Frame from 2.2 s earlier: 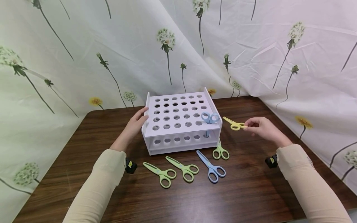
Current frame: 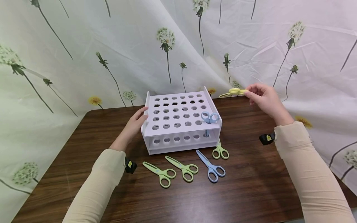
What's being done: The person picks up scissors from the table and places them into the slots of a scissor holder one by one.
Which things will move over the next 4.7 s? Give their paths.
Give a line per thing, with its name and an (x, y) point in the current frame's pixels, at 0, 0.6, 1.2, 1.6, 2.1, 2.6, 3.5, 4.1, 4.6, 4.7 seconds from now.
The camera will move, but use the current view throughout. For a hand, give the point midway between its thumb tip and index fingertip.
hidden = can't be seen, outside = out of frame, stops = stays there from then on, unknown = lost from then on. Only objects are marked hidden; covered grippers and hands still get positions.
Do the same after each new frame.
yellow scissors: (232, 92) (228, 89) (222, 88) (217, 90) (212, 94) (208, 101) (201, 112) (199, 116) (199, 120) (199, 120)
right hand: (238, 93) (234, 88) (229, 85) (225, 84) (219, 87) (211, 93) (202, 105) (200, 111) (198, 114) (198, 114)

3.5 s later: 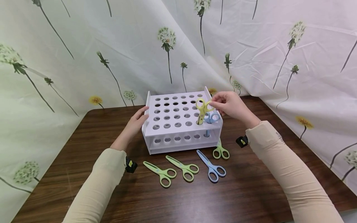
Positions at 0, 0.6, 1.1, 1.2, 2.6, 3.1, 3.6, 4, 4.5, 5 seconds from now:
yellow scissors: (202, 111) (200, 116) (200, 119) stops
right hand: (203, 104) (201, 111) (199, 114) (199, 114) (197, 118) (199, 116) (205, 115) (212, 116) (220, 118) (222, 123)

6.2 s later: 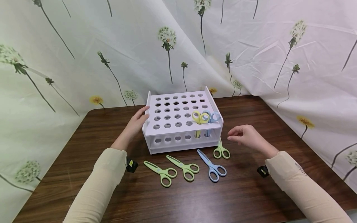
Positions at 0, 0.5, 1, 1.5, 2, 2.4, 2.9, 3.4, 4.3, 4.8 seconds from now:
light green scissors: (221, 147) (221, 147) (221, 147) (221, 147) (220, 148) (221, 148) (221, 145) (223, 141) (233, 128) (236, 118)
right hand: (221, 138) (220, 143) (218, 150) (219, 156) (221, 159) (221, 160) (221, 155) (224, 149) (234, 134) (238, 123)

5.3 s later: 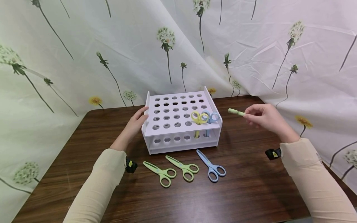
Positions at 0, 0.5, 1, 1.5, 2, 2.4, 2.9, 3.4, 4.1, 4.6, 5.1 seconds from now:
light green scissors: (235, 111) (235, 105) (232, 99) (228, 94) (223, 91) (217, 91) (211, 91) (205, 93) (199, 99) (197, 103) (194, 107)
right hand: (237, 117) (239, 109) (237, 102) (232, 95) (228, 91) (223, 90) (218, 90) (212, 90) (205, 94) (202, 97) (199, 100)

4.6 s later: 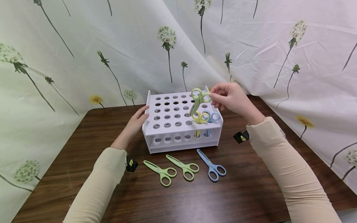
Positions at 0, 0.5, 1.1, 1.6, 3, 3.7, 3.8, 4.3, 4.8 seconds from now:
light green scissors: (197, 102) (195, 107) (193, 111) (191, 115) (189, 121) stops
right hand: (203, 97) (200, 100) (196, 105) (193, 108) (190, 115) (189, 116) stops

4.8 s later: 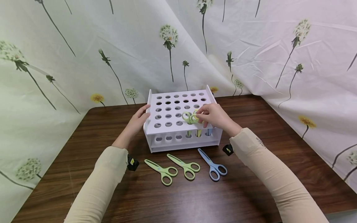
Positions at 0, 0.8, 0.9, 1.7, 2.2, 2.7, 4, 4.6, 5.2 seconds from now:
right hand: (189, 116) (194, 114) (196, 114) (207, 116) (211, 118) (214, 122) (216, 136) (214, 143) (214, 153)

